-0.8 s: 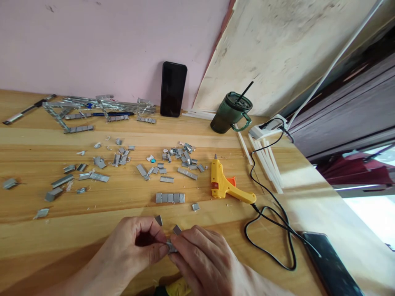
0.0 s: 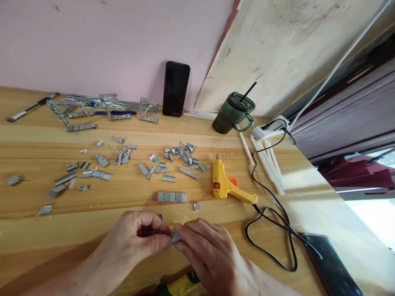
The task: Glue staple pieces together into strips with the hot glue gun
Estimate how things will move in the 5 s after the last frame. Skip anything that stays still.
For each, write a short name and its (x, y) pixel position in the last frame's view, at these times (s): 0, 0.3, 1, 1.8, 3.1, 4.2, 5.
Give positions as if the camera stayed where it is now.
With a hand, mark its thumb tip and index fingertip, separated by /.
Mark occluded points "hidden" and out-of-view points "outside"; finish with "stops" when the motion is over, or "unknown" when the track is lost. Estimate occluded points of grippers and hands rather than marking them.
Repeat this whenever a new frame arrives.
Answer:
yellow hot glue gun: (224, 184) (224, 184) (224, 184) (224, 184) (253, 229) (241, 235) (239, 233)
gray staple strip: (163, 243) (161, 243) (165, 229) (163, 231) (160, 223) (158, 232) (159, 234)
small gray staple piece: (176, 237) (186, 241) (186, 232) (197, 230) (196, 231) hidden hidden
left hand: (175, 237)/(167, 241) (160, 248)/(165, 241) (167, 230)/(166, 229) (164, 231)/(163, 234) (161, 225)/(163, 224) (165, 231)/(170, 234) (164, 234)/(170, 234)
right hand: (181, 243)/(173, 235) (189, 238)/(183, 239) (189, 231)/(185, 233) (206, 230)/(205, 242) (290, 245)/(240, 265) (271, 250)/(235, 260) (268, 245)/(239, 261)

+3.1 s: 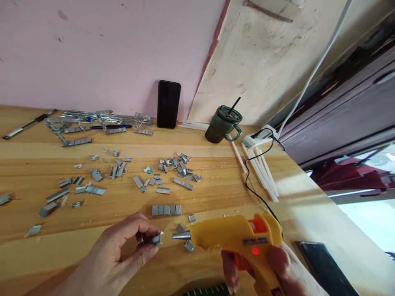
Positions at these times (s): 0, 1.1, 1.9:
yellow hot glue gun: (242, 241) (233, 247) (231, 245)
gray staple strip: (154, 239) (151, 248) (152, 251)
left hand: (154, 241)/(157, 240) (158, 247)/(164, 250) (158, 251)/(164, 251)
right hand: (275, 255)/(232, 281) (259, 262)/(229, 276) (256, 258)/(234, 276)

